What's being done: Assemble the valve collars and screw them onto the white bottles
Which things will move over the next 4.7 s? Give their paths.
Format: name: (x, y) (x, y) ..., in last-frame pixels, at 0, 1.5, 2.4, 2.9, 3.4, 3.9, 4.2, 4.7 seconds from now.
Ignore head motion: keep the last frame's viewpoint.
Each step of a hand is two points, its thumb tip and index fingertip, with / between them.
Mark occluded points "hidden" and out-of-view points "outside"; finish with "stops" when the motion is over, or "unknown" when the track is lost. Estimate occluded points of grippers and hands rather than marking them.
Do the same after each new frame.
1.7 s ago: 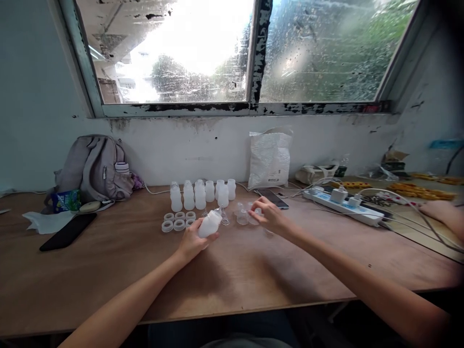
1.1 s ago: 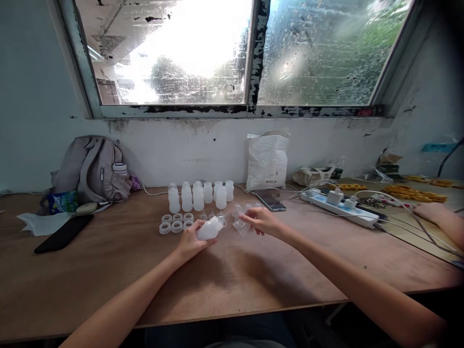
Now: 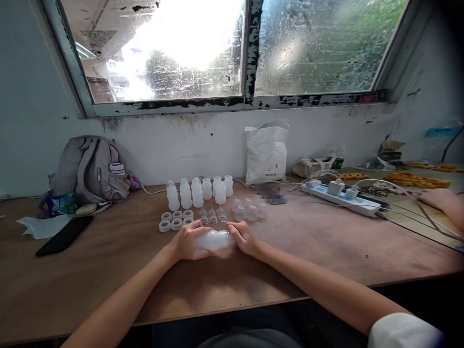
white bottle with collar and teat: (209, 241) (216, 245) (212, 192) (208, 193) stops
clear dome cap: (226, 239) (234, 247) (213, 175) (207, 179) stops
white collar ring: (188, 222) (188, 222) (188, 222) (188, 222) (186, 223) (186, 213) (189, 212) (194, 217)
left hand: (213, 255)/(214, 231) (220, 257)/(217, 234) (195, 219)/(190, 204) (193, 223)/(192, 216) (192, 225)/(189, 224) (188, 216)/(188, 212) (191, 217)/(188, 206) (196, 221)/(195, 210)
right hand: (229, 227)/(237, 236) (227, 223)/(229, 237) (211, 178)/(214, 170) (207, 181)/(208, 177) (211, 181)/(209, 171) (203, 233)/(201, 226) (203, 232)/(200, 223) (204, 236)/(195, 236)

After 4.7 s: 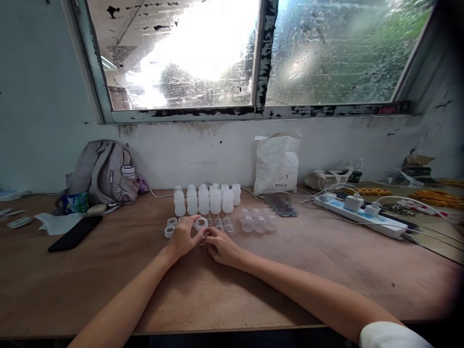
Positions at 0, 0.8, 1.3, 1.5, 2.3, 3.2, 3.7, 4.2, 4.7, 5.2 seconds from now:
white collar ring: (201, 224) (202, 235) (208, 228) (208, 231) stops
left hand: (202, 229)/(202, 217) (202, 225)/(202, 231) (207, 232)/(207, 224) (206, 235)/(208, 225) (207, 234)/(208, 230) (206, 235)/(208, 229) (206, 238)/(208, 230) (205, 233)/(206, 228) (206, 234)/(207, 232) (207, 233)/(207, 234)
right hand: (209, 245)/(201, 244) (211, 236)/(204, 232) (211, 228)/(211, 231) (211, 230)/(210, 228) (212, 233)/(209, 232) (212, 235)/(208, 231) (213, 237)/(208, 231) (211, 233)/(207, 231) (211, 233)/(211, 235) (212, 234)/(212, 235)

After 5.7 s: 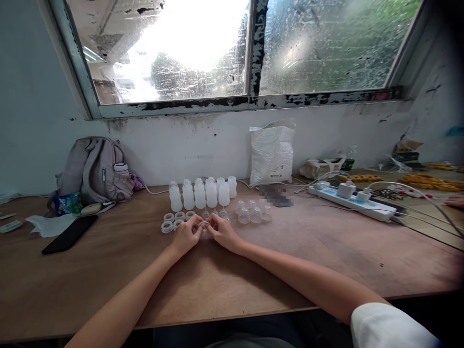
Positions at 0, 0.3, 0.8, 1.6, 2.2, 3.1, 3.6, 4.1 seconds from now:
white collar ring: (204, 226) (204, 225) (204, 229) (206, 225) (213, 219) hidden hidden (211, 228)
clear silicone teat: (205, 227) (205, 226) (205, 231) (209, 225) (217, 218) hidden hidden (212, 227)
left hand: (203, 226)/(203, 224) (203, 227)/(205, 222) (203, 229)/(205, 226) (212, 222)/(209, 221) (210, 213)/(216, 219) unknown
right hand: (207, 225)/(206, 226) (207, 223)/(207, 226) (205, 226)/(211, 229) (218, 216)/(210, 215) (219, 208)/(221, 222) unknown

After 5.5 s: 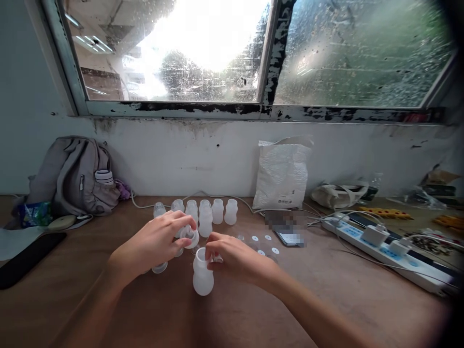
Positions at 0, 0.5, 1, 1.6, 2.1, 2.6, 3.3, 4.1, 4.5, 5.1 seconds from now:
white collar ring: (190, 237) (195, 245) (199, 253) (199, 255) (205, 248) (212, 226) (213, 230) (215, 237) (215, 240) (213, 235)
clear silicone teat: (188, 231) (192, 240) (199, 248) (200, 249) (207, 243) (218, 222) (220, 226) (221, 233) stops
white plastic bottle: (203, 274) (199, 273) (199, 273) (200, 273) (203, 268) (194, 246) (188, 250) (189, 256) (187, 257) (188, 252)
left hand: (192, 237)/(195, 235) (192, 242)/(194, 243) (203, 253)/(203, 249) (191, 274)/(191, 249) (201, 271)/(213, 253) (208, 232)/(215, 231) (208, 233)/(210, 243) (210, 238)/(210, 250) (210, 240)/(209, 252) (212, 248)/(202, 250)
right hand: (212, 266)/(209, 262) (217, 254)/(207, 258) (222, 244)/(213, 249) (210, 251)/(206, 246) (206, 247)/(206, 242) (223, 221)/(221, 221) (224, 227)/(221, 226) (223, 221)/(234, 240) (225, 229)/(230, 235) (224, 227)/(231, 234)

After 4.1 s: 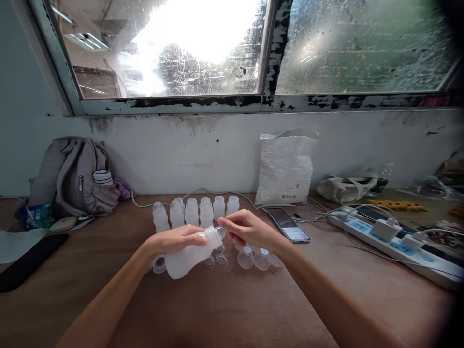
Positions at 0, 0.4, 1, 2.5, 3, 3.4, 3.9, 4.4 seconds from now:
white collar ring: (213, 238) (213, 241) (212, 236) (223, 219) (226, 222) (219, 214) (215, 240) (206, 221)
clear silicone teat: (220, 233) (221, 236) (219, 233) (226, 211) (225, 209) (224, 207) (226, 240) (215, 218)
white plastic bottle: (188, 257) (186, 259) (187, 253) (214, 250) (221, 243) (212, 225) (202, 242) (191, 228)
clear dome cap: (241, 246) (241, 246) (241, 246) (241, 246) (241, 246) (241, 246) (242, 242) (227, 213)
left hand: (209, 239)/(209, 251) (208, 242)/(208, 253) (210, 250)/(200, 251) (228, 246)/(229, 248) (231, 251)/(228, 237) (222, 235)/(214, 226) (203, 254)/(199, 243) (195, 239)/(188, 230)
right hand: (221, 221)/(233, 240) (224, 230)/(229, 236) (223, 227)/(230, 235) (219, 217)/(217, 216) (217, 220)/(218, 218) (229, 203)/(226, 197) (239, 238)/(237, 233) (238, 210)/(229, 202)

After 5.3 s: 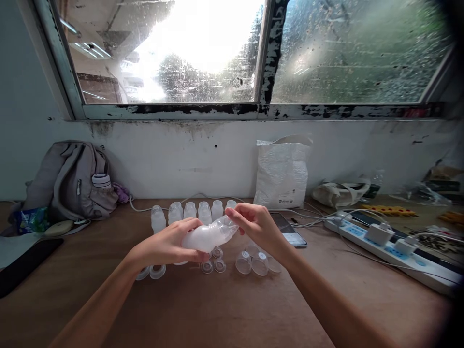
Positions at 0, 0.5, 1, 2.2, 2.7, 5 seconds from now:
white collar ring: (217, 232) (222, 228) (232, 255) (222, 215) stops
clear silicone teat: (225, 228) (231, 227) (243, 253) (223, 209) (219, 208) (219, 207)
white plastic bottle: (199, 241) (198, 234) (203, 262) (222, 228) stops
clear dome cap: (227, 227) (232, 227) (242, 253) (223, 210) (219, 209) (219, 208)
left hand: (209, 256)/(207, 240) (212, 244)/(211, 225) (220, 280)/(214, 243) (187, 247)/(182, 245) (176, 255)/(179, 247) unknown
right hand: (228, 211)/(233, 226) (238, 209)/(249, 229) unknown

